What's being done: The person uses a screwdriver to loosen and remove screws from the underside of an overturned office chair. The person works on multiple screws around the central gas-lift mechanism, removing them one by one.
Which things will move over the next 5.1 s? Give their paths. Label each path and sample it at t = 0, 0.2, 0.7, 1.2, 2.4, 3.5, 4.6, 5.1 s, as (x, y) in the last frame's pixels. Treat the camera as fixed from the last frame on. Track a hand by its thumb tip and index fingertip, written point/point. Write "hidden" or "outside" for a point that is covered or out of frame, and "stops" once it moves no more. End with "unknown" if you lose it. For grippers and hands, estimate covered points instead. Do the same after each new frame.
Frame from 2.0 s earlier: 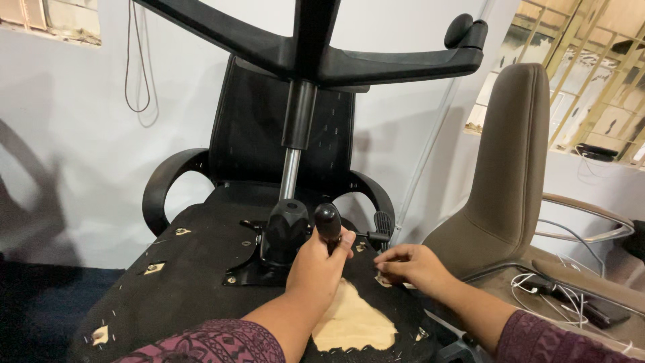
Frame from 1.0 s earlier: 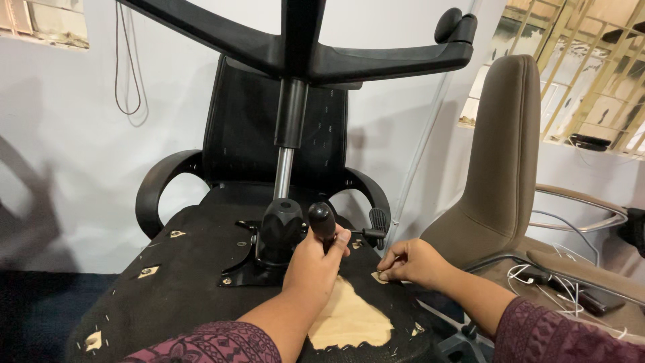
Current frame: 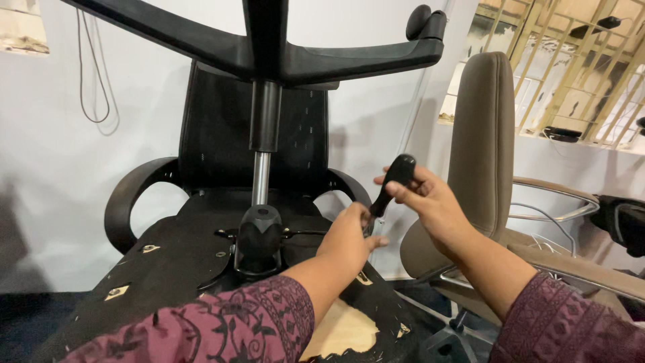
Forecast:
black-handled screwdriver: (386, 196) (410, 188) (408, 202) (400, 207) (394, 207) (385, 204) (381, 206) (380, 207)
left hand: (385, 242)/(364, 219) (369, 274)/(352, 266) (366, 280)/(362, 274) (361, 276)/(359, 268) (364, 278)/(362, 272) (357, 271)/(364, 274) (365, 278)/(364, 272) (365, 282)/(363, 271)
right hand: (389, 185)/(383, 168) (424, 167)/(421, 163) (417, 181)/(415, 183) (414, 185)/(401, 175) (411, 185)/(403, 171) (397, 176)/(391, 154) (391, 180)/(384, 157) (392, 177)/(385, 160)

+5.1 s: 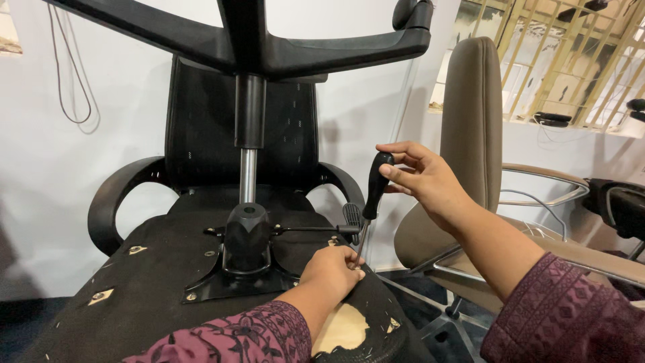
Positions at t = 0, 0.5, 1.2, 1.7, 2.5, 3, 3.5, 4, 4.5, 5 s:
left hand: (361, 275)/(359, 264) (356, 270)/(362, 262) (356, 270)/(364, 260) (359, 269)/(360, 257) (359, 265)/(362, 254) (367, 270)/(363, 269) (364, 264)/(368, 262) (355, 265)/(362, 256) stops
right hand: (385, 168)/(378, 150) (392, 164)/(385, 149) (388, 164)/(380, 147) (389, 165)/(382, 147) (397, 157)/(395, 155) (393, 153)/(391, 152) (393, 160)/(396, 154) (402, 152)/(401, 162) (401, 160)/(394, 153) (393, 159)/(395, 157)

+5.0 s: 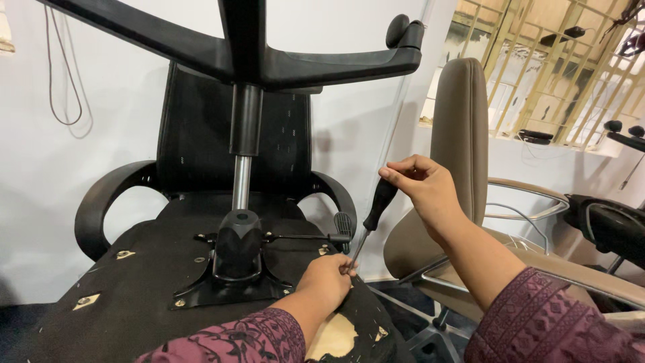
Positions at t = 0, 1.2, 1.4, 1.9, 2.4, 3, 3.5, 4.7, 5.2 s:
black-handled screwdriver: (376, 211) (369, 218) (368, 217) (372, 216) (365, 212) (367, 226) (367, 231) (386, 208) (390, 217)
brown leather swivel chair: (464, 199) (464, 199) (464, 199) (464, 199) (464, 199) (457, 200) (477, 208) (517, 213) (517, 213)
left hand: (345, 274)/(356, 265) (349, 278)/(355, 266) (349, 278)/(355, 269) (353, 280)/(346, 265) (353, 256)/(350, 276) (342, 254)/(340, 279) (342, 256)/(341, 280) (355, 279)/(345, 275) (353, 281)/(340, 262)
right hand: (386, 171)/(387, 169) (377, 184)/(375, 175) (375, 184)/(374, 175) (376, 198)/(380, 173) (386, 194)/(381, 170) (480, 262)/(499, 252) (524, 258)/(552, 255) (399, 191)/(393, 192) (401, 199)/(398, 198)

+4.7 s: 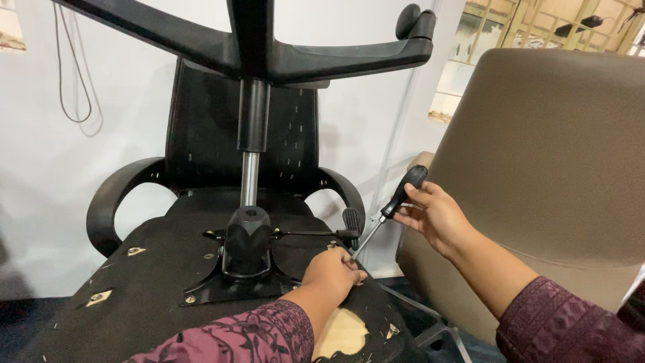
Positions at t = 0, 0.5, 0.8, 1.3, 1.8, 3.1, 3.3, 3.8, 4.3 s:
black-handled screwdriver: (395, 203) (399, 212) (394, 216) (388, 215) (388, 215) (385, 213) (384, 213) (381, 216) (311, 285)
left hand: (363, 274)/(354, 271) (362, 276)/(349, 257) (358, 275)/(355, 253) (359, 275)/(349, 259) (356, 279)/(347, 261) (354, 278)/(353, 264) (352, 278)/(352, 265) (344, 251)/(340, 252) (253, 300)/(249, 298)
right hand: (409, 185)/(403, 187) (410, 193)/(407, 193) (403, 198)/(403, 195) (394, 196)/(394, 185) (393, 198)/(394, 188) (391, 196)/(394, 192) (390, 196)/(391, 192) (396, 202)/(408, 193) (334, 295)/(338, 276)

